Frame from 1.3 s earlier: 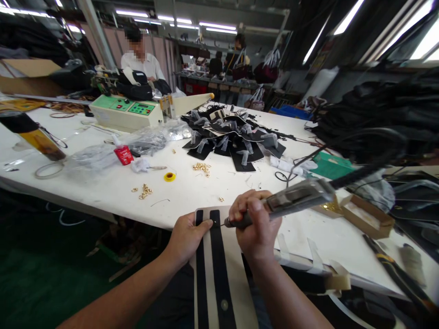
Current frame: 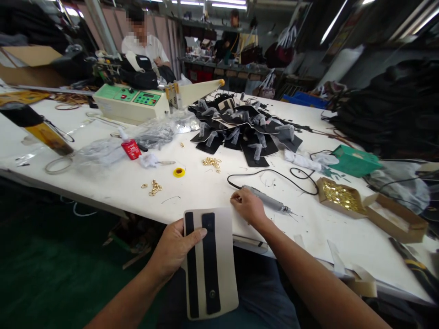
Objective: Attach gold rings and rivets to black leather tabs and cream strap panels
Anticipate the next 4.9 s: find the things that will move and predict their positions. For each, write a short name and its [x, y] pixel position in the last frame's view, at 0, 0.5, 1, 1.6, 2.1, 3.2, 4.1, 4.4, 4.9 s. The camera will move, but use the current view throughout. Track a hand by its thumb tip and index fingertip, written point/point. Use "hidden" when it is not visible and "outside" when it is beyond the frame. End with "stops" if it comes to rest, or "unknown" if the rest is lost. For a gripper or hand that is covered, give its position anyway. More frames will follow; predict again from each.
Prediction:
cream and black panel with straps: [211, 263] [216, 276] [233, 309] [235, 307] [235, 304] [238, 311] [273, 310] [304, 320] [317, 323]
gold ring clasp: [234, 224] [231, 255] [241, 283] [238, 279] [238, 280] hidden hidden hidden hidden
left hand: [208, 230]/[208, 227] [201, 274]/[218, 267] [223, 302]/[236, 294] [225, 303]/[238, 291] [221, 292]/[245, 292] [249, 256]/[239, 243] [282, 257]/[266, 242] [315, 272]/[294, 255] [330, 278]/[307, 262]
right hand: [234, 199]/[232, 199] [238, 252]/[233, 255] [251, 284]/[242, 291] [247, 280]/[242, 280] [248, 287]/[238, 288] [262, 262]/[257, 261] [304, 267]/[281, 250] [341, 286]/[310, 259] [346, 286]/[318, 265]

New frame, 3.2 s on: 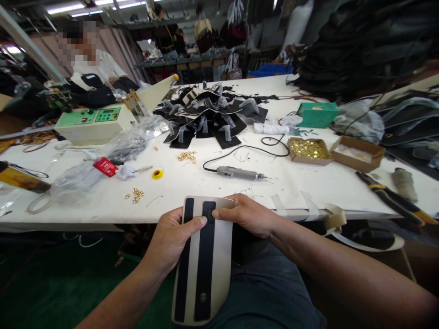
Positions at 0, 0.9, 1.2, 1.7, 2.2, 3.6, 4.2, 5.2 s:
cream and black panel with straps: [203, 260] [233, 252] [261, 252] [275, 252] [273, 249] [276, 254] [279, 254] [279, 255]
left hand: [209, 218]/[206, 213] [239, 211]/[231, 205] [270, 214]/[258, 208] [285, 215]/[271, 210] [280, 214]/[268, 209] [289, 218]/[279, 216] [292, 219]/[283, 217] [290, 218]/[279, 215]
right hand: [214, 217]/[216, 220] [250, 211]/[238, 206] [286, 216]/[267, 206] [295, 216]/[278, 209] [293, 215]/[275, 208] [278, 214]/[268, 216] [283, 214]/[273, 216] [288, 216]/[272, 213]

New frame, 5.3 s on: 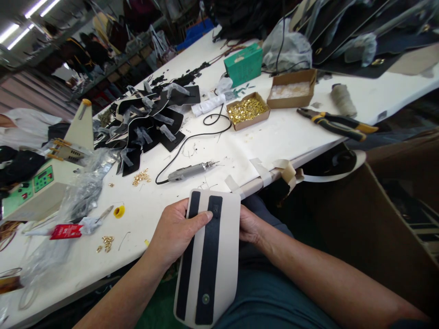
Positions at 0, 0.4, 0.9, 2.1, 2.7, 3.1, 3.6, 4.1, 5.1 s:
cream and black panel with straps: [209, 257] [205, 254] [204, 254] [201, 261] [198, 260] [195, 251] [196, 261] [195, 261] [179, 269]
gold ring clasp: hidden hidden hidden hidden hidden [202, 227] [199, 240] [196, 241] hidden
left hand: [211, 212]/[210, 210] [207, 211]/[205, 207] [206, 212]/[202, 208] [200, 216]/[197, 209] [195, 221]/[193, 213] [186, 245]/[196, 246] [189, 260]/[196, 255] [188, 255]/[196, 252] [173, 232]/[175, 228]
right hand: [215, 208]/[203, 209] [217, 203]/[208, 202] [216, 205]/[207, 203] [219, 198]/[217, 203] [210, 208]/[208, 211] [205, 229]/[203, 229] [202, 241]/[203, 243] [204, 242]/[194, 245] [177, 232]/[187, 231]

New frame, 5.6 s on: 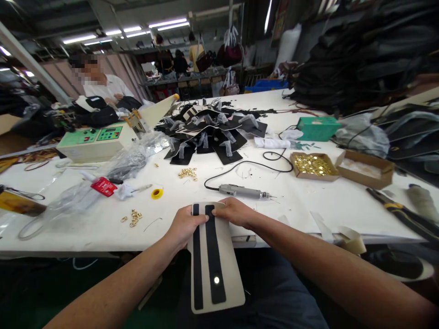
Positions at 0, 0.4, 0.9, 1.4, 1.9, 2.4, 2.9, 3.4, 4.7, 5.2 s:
cream and black panel with straps: [214, 256] [211, 233] [216, 232] [207, 229] stops
left hand: [209, 218]/[208, 212] [203, 210]/[202, 207] [203, 211]/[202, 207] [203, 211]/[206, 201] [207, 210]/[208, 205] stops
right hand: [213, 212]/[217, 217] [209, 205]/[212, 210] [209, 206]/[211, 210] [209, 208]/[213, 211] [209, 207]/[213, 210] [228, 208]/[229, 207] [229, 222]/[228, 225] [239, 226]/[236, 223] [233, 220]/[233, 221] [238, 226]/[236, 227]

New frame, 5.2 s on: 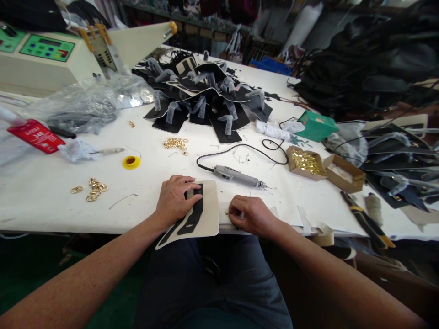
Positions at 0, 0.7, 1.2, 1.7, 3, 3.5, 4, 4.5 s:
right hand: [234, 214]/[232, 216] [231, 215]/[230, 219] [229, 220]/[226, 217] [228, 227]/[227, 228] [225, 196]/[227, 201] [199, 189]/[199, 194] stops

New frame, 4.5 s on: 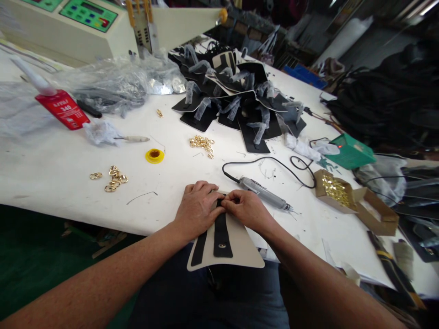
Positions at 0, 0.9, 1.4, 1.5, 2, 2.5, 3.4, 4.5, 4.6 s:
gray corded electric screwdriver: [265, 194] [265, 194] [265, 194] [264, 192] [297, 173] [266, 171] [260, 175] [248, 171] [252, 171]
right hand: [224, 202]/[226, 207] [227, 205]/[229, 210] [248, 194]/[247, 190] [257, 197]/[260, 187] [298, 168]/[282, 166] [235, 180]/[238, 188] [227, 186]/[233, 191] [217, 187]/[225, 190] [221, 189]/[228, 190]

